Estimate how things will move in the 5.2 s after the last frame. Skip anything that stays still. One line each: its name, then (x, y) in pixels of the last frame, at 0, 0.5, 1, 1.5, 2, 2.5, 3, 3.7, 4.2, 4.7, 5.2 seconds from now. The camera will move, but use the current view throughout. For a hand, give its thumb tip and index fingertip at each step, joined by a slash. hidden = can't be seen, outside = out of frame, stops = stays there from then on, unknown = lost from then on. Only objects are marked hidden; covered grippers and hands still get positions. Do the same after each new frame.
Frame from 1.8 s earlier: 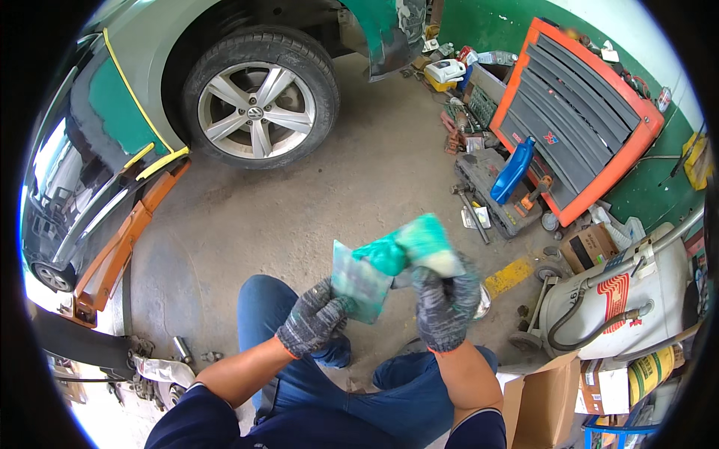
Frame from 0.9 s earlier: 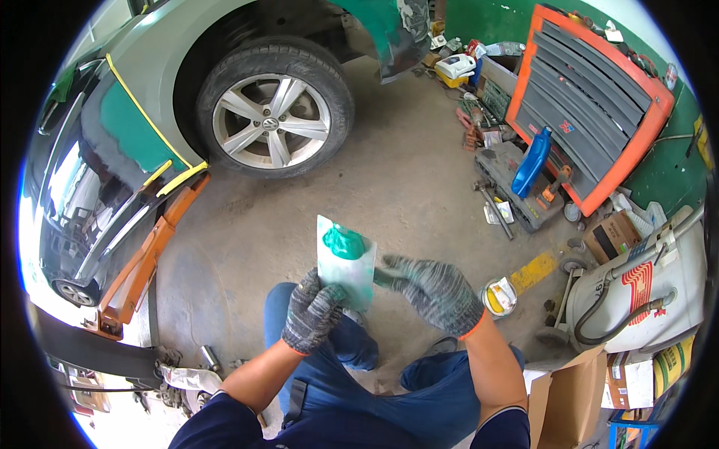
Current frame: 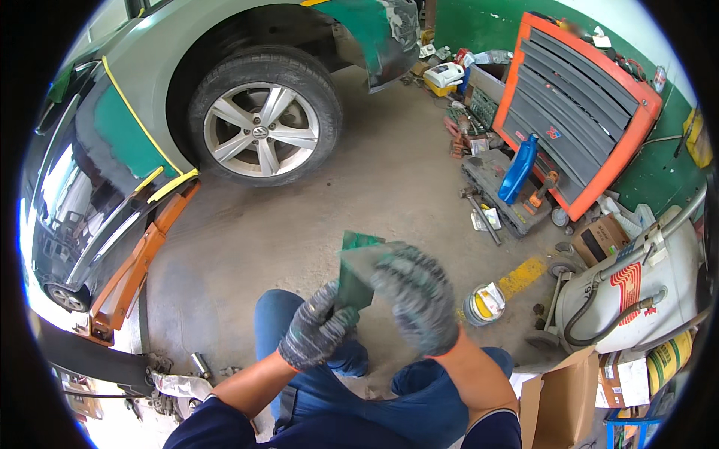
narrow metal putty spreader: (356, 273) (343, 264) (358, 279) (370, 283) (372, 254) (380, 288) (364, 249) (370, 252) (369, 286) (364, 254) (364, 288)
wide metal putty spreader: (368, 262) (390, 266) (388, 249) (439, 241) (366, 273) (416, 252) (360, 280) (367, 270) (423, 249) (363, 275) (406, 247)
left hand: (351, 315)/(356, 294) (337, 302)/(343, 283) (347, 320)/(354, 302) (352, 315)/(358, 309) (365, 319)/(373, 287) (361, 313)/(368, 306) (354, 307)/(364, 278) (358, 324)/(366, 300) (357, 318)/(360, 305) (354, 322)/(362, 298) (354, 313)/(357, 306)
right hand: (386, 290)/(377, 269) (393, 293)/(391, 273) (398, 283)/(392, 257) (455, 252)/(449, 234) (376, 302)/(367, 285) (432, 266)/(419, 254) (371, 319)/(359, 300) (374, 314)/(361, 292) (433, 268)/(432, 242) (372, 318)/(354, 303) (417, 270)/(414, 246)

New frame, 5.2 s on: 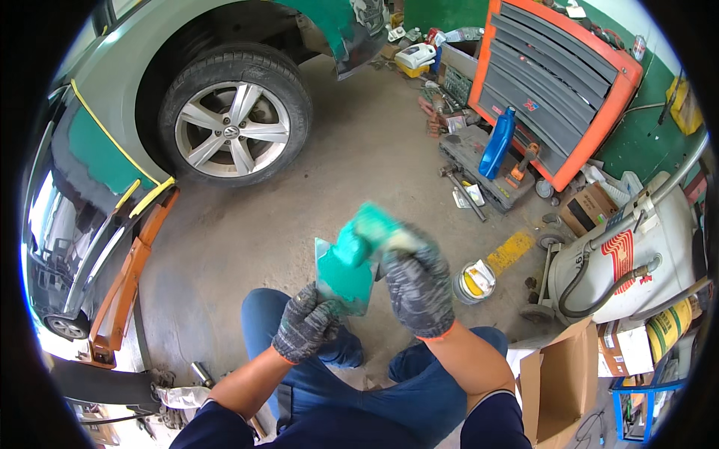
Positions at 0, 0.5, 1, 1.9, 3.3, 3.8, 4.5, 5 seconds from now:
narrow metal putty spreader: (344, 277) (323, 263) (346, 286) (330, 270) (361, 294) (311, 299) (340, 312) (332, 289)
wide metal putty spreader: (379, 232) (376, 251) (367, 262) (417, 219) (397, 307) (360, 254) (371, 257) (402, 245)
left hand: (337, 305)/(339, 297) (338, 301)/(342, 284) (342, 311)/(352, 287) (331, 302)/(334, 290) (345, 315)/(356, 307) (329, 303)/(326, 317) (337, 317)/(348, 330) (333, 314)/(338, 321)
right hand: (392, 255)/(387, 231) (389, 243)/(387, 226) (381, 249)/(379, 231) (434, 227)/(439, 214) (366, 282)/(352, 277) (375, 248)/(367, 239) (387, 243)/(377, 227) (420, 244)/(422, 223)

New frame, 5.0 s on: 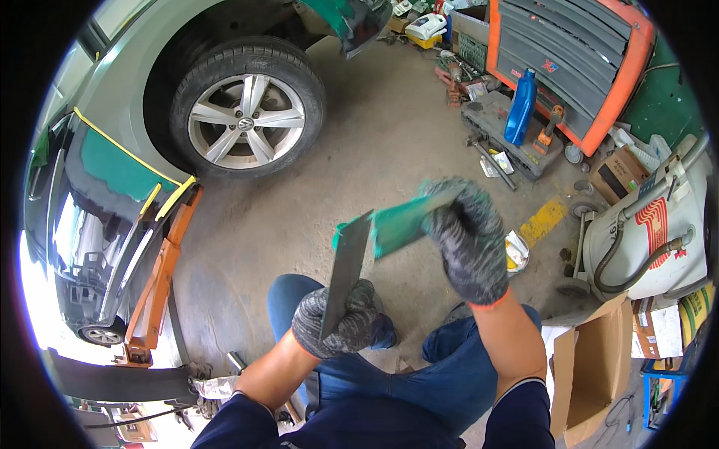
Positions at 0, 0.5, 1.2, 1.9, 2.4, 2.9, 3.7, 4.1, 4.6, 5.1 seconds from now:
narrow metal putty spreader: (346, 272) (343, 271) (339, 260) (329, 254) (382, 173) (287, 18) outside outside outside (320, 32)
wide metal putty spreader: (409, 220) (419, 217) (440, 187) (362, 249) (418, 188) (277, 26) outside outside outside outside
left hand: (348, 298)/(354, 306) (349, 286)/(348, 296) (339, 291)/(349, 273) (312, 283)/(314, 269) (368, 194)/(376, 185) (283, 41)/(285, 19) outside outside outside (317, 40)/(321, 30)
right hand: (429, 217)/(430, 194) (442, 212)/(442, 189) (456, 202)/(467, 187) (366, 263)/(360, 236) (414, 164)/(406, 160) (284, 41)/(256, 27) outside outside outside (324, 8)/outside

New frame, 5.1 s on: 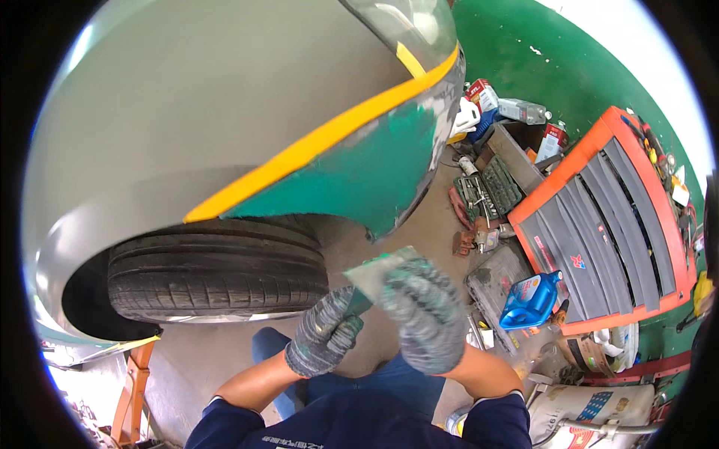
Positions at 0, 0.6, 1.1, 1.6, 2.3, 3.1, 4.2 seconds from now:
narrow metal putty spreader: (359, 301) (357, 295) (349, 276) (351, 296) (399, 334) (350, 294) (330, 283)
wide metal putty spreader: (380, 271) (401, 256) (342, 309) (377, 279) (378, 285) (389, 284) (337, 315)
left hand: (353, 325)/(363, 296) (340, 321)/(341, 316) (353, 327)/(358, 296) (343, 317)/(344, 307) (376, 350)/(378, 350) (336, 319)/(336, 310) (326, 323)/(325, 299)
right hand: (393, 311)/(379, 291) (413, 276)/(411, 254) (353, 340)/(336, 331) (388, 295)/(379, 281) (394, 287)/(372, 275) (401, 293)/(398, 279) (354, 326)/(340, 314)

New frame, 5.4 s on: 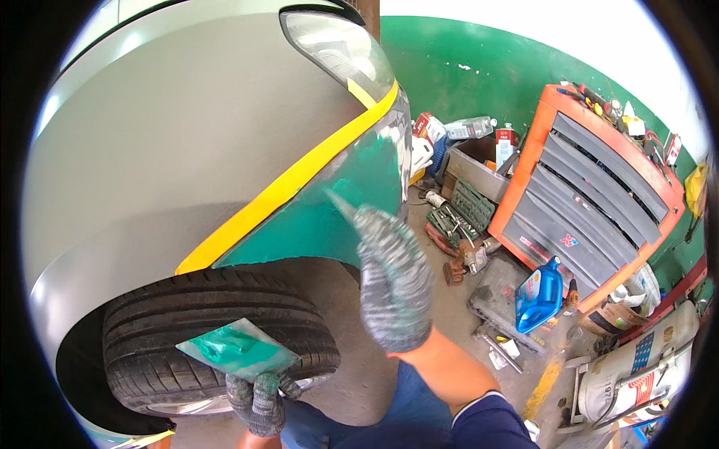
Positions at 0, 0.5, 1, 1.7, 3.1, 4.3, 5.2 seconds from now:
narrow metal putty spreader: (238, 349) (241, 356) (236, 351) (239, 356) (352, 334) (262, 345) (255, 362)
wide metal putty spreader: (344, 208) (323, 226) (302, 270) (339, 207) (384, 316) (377, 161) (338, 212)
left hand: (268, 379)/(244, 348) (266, 383)/(233, 347) (264, 378)/(234, 347) (265, 380)/(232, 350) (346, 362)/(348, 353) (282, 371)/(265, 348) (280, 379)/(254, 353)
right hand: (367, 242)/(360, 210) (327, 255)/(321, 225) (315, 301)/(304, 273) (344, 239)/(338, 207) (398, 329)/(384, 311) (391, 192)/(388, 162) (349, 247)/(344, 213)

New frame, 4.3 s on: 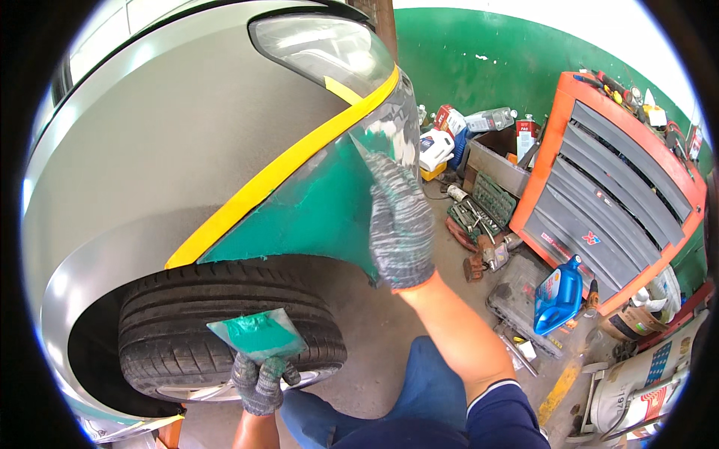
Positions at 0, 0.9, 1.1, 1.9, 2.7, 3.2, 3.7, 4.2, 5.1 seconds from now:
narrow metal putty spreader: (258, 336) (254, 351) (252, 353) (243, 345) (243, 347) (343, 336) (340, 350) (278, 319) (248, 342)
wide metal putty spreader: (366, 157) (323, 210) (311, 232) (387, 159) (328, 264) (402, 305) (370, 325) (397, 288) (345, 265)
left hand: (274, 362)/(262, 339) (276, 370)/(254, 344) (272, 374)/(251, 342) (266, 367)/(240, 336) (260, 369)/(237, 335) (340, 360)/(345, 350) (343, 368)/(349, 355) (298, 358)/(291, 337) (274, 369)/(244, 339)
right hand: (382, 189)/(377, 157) (337, 245)/(326, 211) (319, 271)/(304, 240) (404, 191)/(402, 167) (322, 290)/(313, 267) (412, 324)/(410, 295) (384, 353)/(370, 336) (395, 312)/(391, 293) (336, 289)/(336, 264)

